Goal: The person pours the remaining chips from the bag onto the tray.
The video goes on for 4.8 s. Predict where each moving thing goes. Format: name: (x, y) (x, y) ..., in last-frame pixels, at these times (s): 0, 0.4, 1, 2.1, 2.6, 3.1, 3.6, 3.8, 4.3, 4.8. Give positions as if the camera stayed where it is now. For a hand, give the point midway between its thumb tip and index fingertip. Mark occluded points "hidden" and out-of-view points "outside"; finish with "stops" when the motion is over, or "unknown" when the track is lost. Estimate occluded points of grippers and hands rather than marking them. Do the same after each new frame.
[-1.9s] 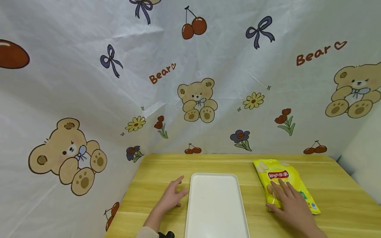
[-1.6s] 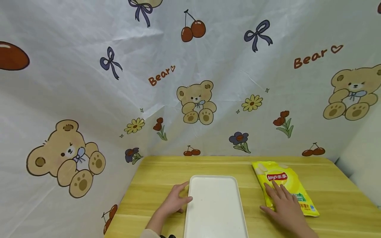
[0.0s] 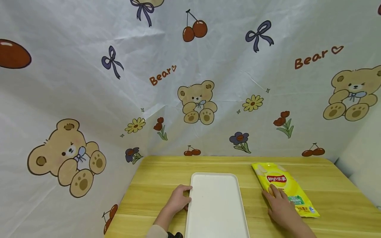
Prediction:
yellow Lay's chip bag: (283, 188) (283, 188) (284, 188) (279, 181) (271, 180) (262, 182) (251, 184) (246, 186) (236, 191) (230, 193)
right hand: (269, 201) (273, 200) (278, 199) (276, 199) (271, 200) (264, 204) (256, 211) (252, 214) (241, 222) (233, 225)

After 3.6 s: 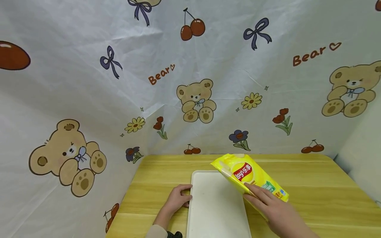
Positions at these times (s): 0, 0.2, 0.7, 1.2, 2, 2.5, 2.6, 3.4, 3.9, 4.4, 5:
yellow Lay's chip bag: (250, 181) (245, 183) (236, 188) (229, 189) (225, 196) (230, 195) (232, 195) (237, 194) (237, 192) (238, 191) (241, 186)
pile of potato chips: hidden hidden hidden hidden hidden hidden hidden (226, 215) (226, 209) (224, 208) (224, 206)
right hand: (255, 208) (252, 210) (240, 219) (233, 221) (234, 211) (239, 203) (240, 202) (248, 187) (248, 181) (249, 179) (250, 174)

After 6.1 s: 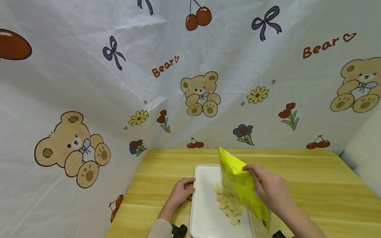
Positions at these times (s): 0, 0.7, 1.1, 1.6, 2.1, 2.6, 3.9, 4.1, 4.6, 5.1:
yellow Lay's chip bag: (243, 186) (241, 186) (243, 185) (244, 181) (246, 187) (248, 183) (256, 167) (258, 167) (266, 168) (273, 171)
right hand: (249, 172) (250, 170) (250, 171) (252, 170) (253, 173) (255, 173) (268, 176) (271, 178) (276, 180) (281, 183)

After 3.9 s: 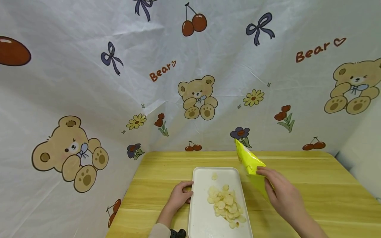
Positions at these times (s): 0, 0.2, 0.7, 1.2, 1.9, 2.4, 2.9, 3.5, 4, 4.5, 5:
yellow Lay's chip bag: (253, 169) (255, 169) (263, 170) (270, 172) (273, 175) (280, 185) (282, 188) stops
right hand: (265, 177) (267, 179) (272, 181) (278, 184) (277, 188) (273, 190) (268, 194) (263, 201) (260, 206) stops

